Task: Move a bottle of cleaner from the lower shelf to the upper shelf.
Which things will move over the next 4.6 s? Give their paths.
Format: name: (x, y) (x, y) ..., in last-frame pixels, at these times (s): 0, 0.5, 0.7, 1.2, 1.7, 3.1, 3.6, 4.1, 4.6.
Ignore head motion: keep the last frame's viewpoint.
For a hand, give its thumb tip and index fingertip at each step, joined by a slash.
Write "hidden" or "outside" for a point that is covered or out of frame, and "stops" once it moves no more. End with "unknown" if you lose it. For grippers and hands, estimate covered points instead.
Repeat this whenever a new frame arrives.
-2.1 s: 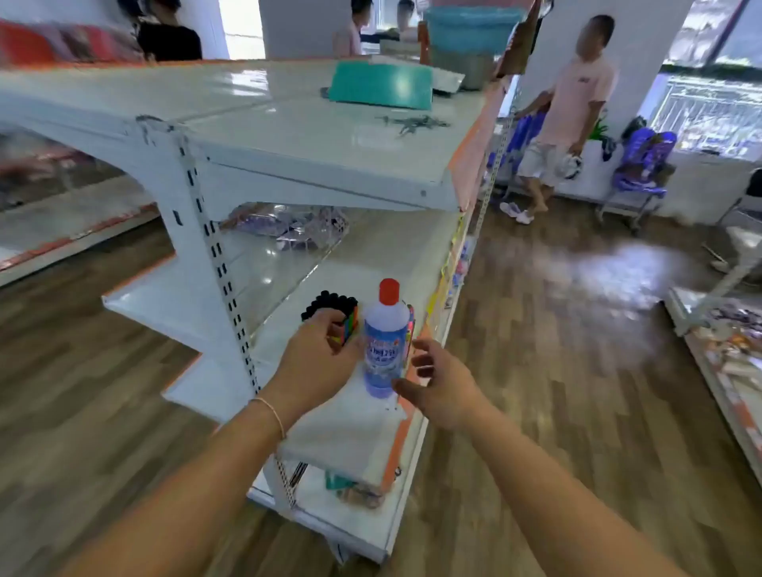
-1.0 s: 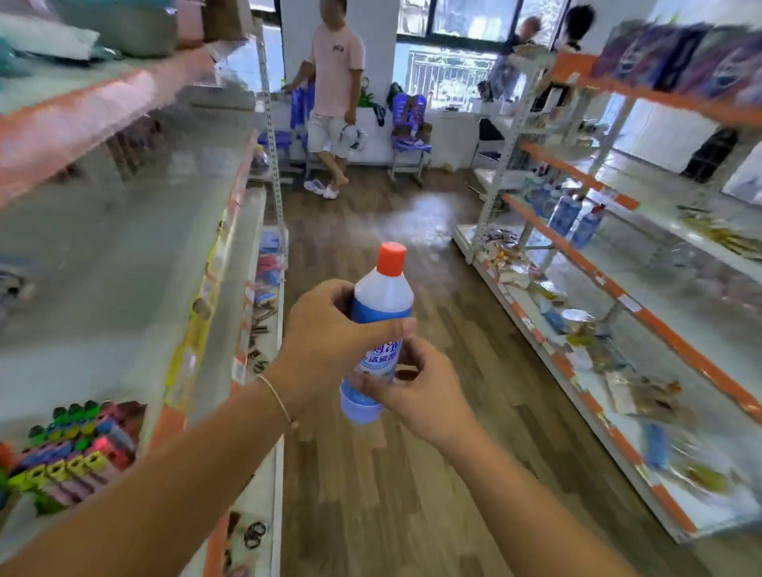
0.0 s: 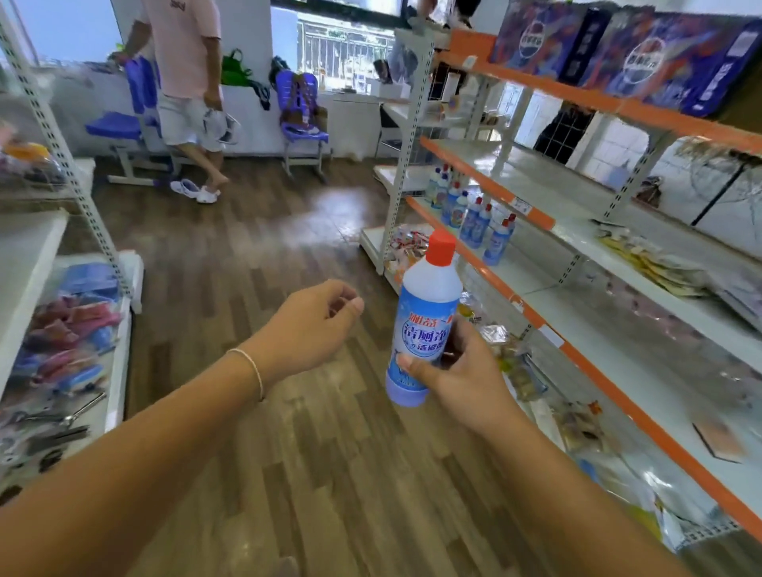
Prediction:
red-capped blue cleaner bottle: (423, 321) (425, 215) (439, 206) (464, 166) (443, 153) (465, 154) (473, 155) (481, 155) (492, 154)
left hand: (361, 296)/(362, 296) (380, 181)/(381, 188) (407, 173)/(408, 178) (441, 141)/(440, 146) (422, 124)/(424, 126) (466, 122)/(465, 118) (470, 123)/(469, 121) (463, 118)/(467, 119) (455, 127)/(462, 127)
right hand: (400, 359)/(418, 319) (404, 219)/(420, 199) (422, 207)/(437, 186) (458, 163)/(467, 148) (435, 147)/(443, 136) (456, 138)/(463, 134) (456, 137)/(464, 133) (460, 133)/(468, 132) (464, 133)/(475, 133)

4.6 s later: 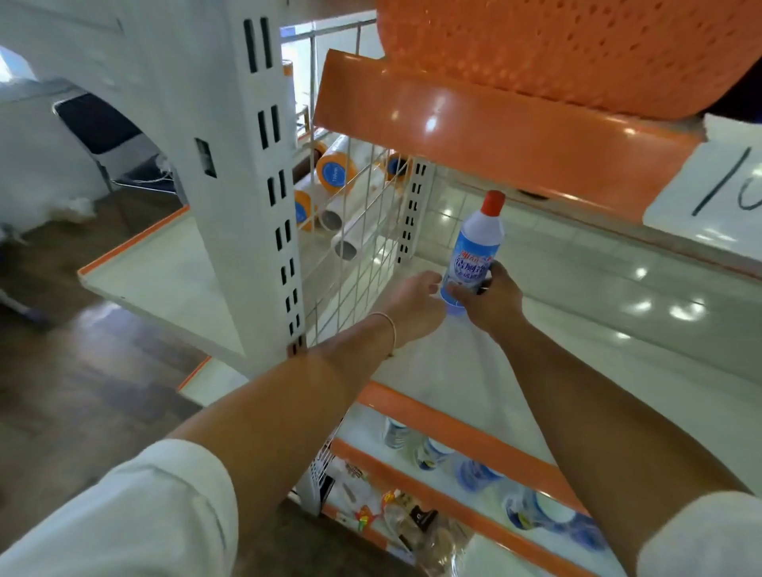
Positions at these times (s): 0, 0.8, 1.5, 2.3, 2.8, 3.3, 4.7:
red-capped blue cleaner bottle: (472, 253) (479, 232) stops
red-capped blue cleaner bottle: (476, 475) (476, 475) (476, 475) (476, 475) (488, 473) (497, 554) (455, 314)
left hand: (438, 304)/(442, 280) (456, 316)/(461, 288) (448, 493)/(451, 461) (438, 514)/(439, 481) (428, 543)/(425, 505) outside/(430, 517) (418, 379)/(428, 340)
right hand: (447, 285)/(472, 268) (491, 316)/(500, 300) (487, 519)/(478, 501) (466, 492)/(502, 475) (460, 481)/(492, 466) outside/(491, 528) (435, 342)/(464, 307)

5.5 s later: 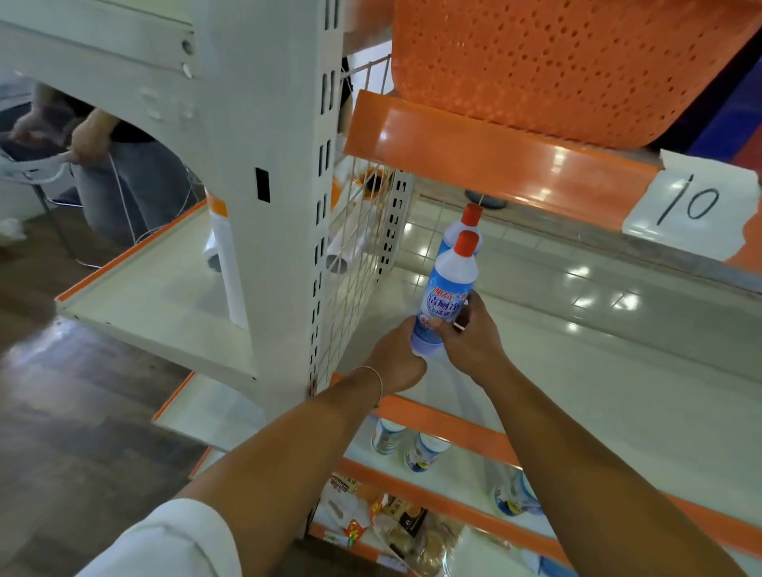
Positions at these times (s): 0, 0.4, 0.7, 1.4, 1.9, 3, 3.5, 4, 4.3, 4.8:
blue-capped white disinfectant bottle: (514, 494) (514, 494) (514, 494) (514, 494) (514, 494) (529, 496) (550, 557) (602, 468) (589, 401) (600, 373)
left hand: (421, 361)/(426, 323) (422, 364)/(425, 323) (424, 368)/(423, 325) (443, 382)/(447, 354) (532, 524)/(528, 490) (522, 543)/(506, 497) (514, 566)/(507, 519) (576, 491)/(563, 469) (539, 444)/(547, 413) (564, 421)/(569, 382)
right hand: (430, 319)/(451, 291) (435, 321)/(451, 293) (443, 321)/(456, 295) (504, 365)/(503, 344) (577, 530)/(567, 520) (522, 494)/(540, 483) (549, 563)/(564, 551) (632, 494)/(640, 442) (617, 403)/(634, 367) (612, 367)/(635, 352)

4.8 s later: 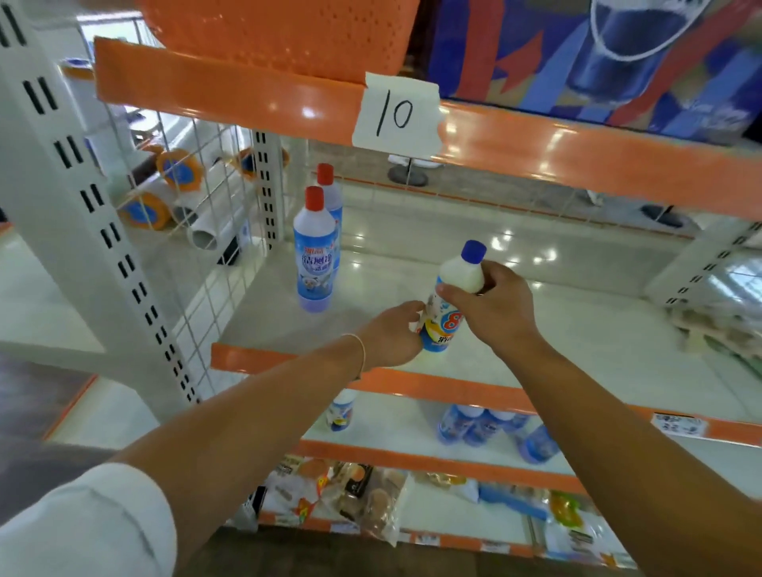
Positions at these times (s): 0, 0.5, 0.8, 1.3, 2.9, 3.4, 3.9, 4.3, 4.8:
blue-capped white disinfectant bottle: (451, 297) (473, 268) (477, 250) (476, 247) (470, 259) stops
red-capped blue cleaner bottle: (457, 421) (457, 421) (457, 421) (457, 421) (457, 421) (457, 421) (461, 419) (447, 456) (439, 439)
left hand: (419, 342)/(426, 310) (457, 320)/(459, 286) (473, 299)/(469, 271) (470, 299)/(457, 268) (425, 457)/(414, 421) (432, 459)/(419, 427) (429, 466)/(416, 435) (419, 480)/(406, 448) (401, 440)/(407, 429)
right hand: (441, 285)/(461, 270) (467, 260)/(481, 245) (472, 242)/(487, 227) (477, 242)/(493, 218) (466, 446)/(475, 437) (448, 432)/(463, 431) (447, 420)/(462, 413) (429, 465)/(443, 441) (419, 453)/(426, 416)

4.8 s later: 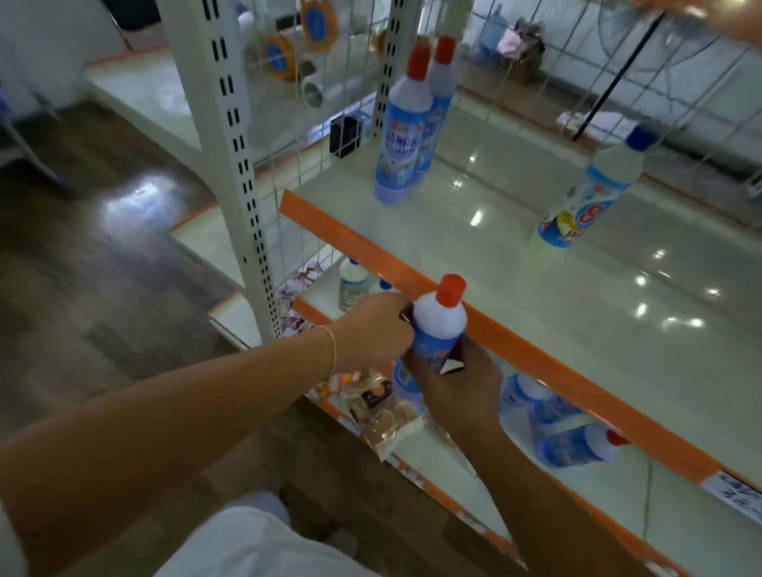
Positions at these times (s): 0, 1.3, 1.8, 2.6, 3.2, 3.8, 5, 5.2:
red-capped blue cleaner bottle: (429, 339) (367, 158) (376, 164) (367, 175) stops
red-capped blue cleaner bottle: (522, 391) (522, 391) (522, 391) (522, 391) (522, 391) (522, 391) (509, 405) (487, 425)
left hand: (397, 328)/(408, 326) (372, 134)/(369, 126) (370, 136)/(376, 129) (350, 157)/(343, 173) (481, 308)/(489, 298) (473, 421)/(474, 393) (455, 411)/(456, 387) (441, 416)/(448, 392)
right hand: (408, 348)/(434, 327) (339, 182)/(383, 163) (340, 197)/(375, 181) (346, 207)/(390, 185) (497, 351)/(497, 340) (494, 449)/(496, 437) (486, 407)/(512, 396) (469, 429)/(493, 409)

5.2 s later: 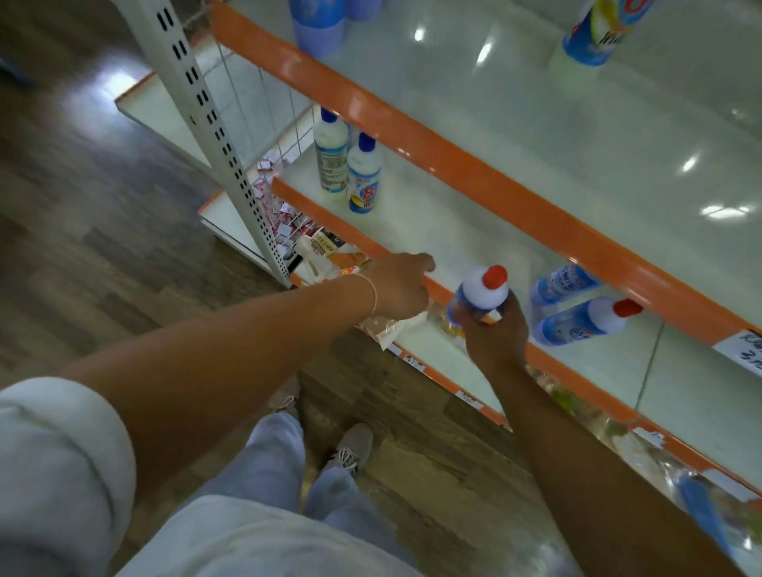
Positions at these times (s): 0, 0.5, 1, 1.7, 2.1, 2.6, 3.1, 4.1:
red-capped blue cleaner bottle: (476, 297) (470, 200) (493, 4) outside outside outside stops
left hand: (422, 288)/(433, 265) (397, 176)/(423, 174) (413, 18)/(444, 14) (412, 19)/outside (410, 18)/outside (411, 20)/outside (520, 60)/(558, 15) (534, 335)/(543, 310)
right hand: (456, 303)/(485, 283) (447, 207)/(485, 167) (457, 0)/outside outside outside outside (594, 66)/(616, 59) (547, 360)/(563, 355)

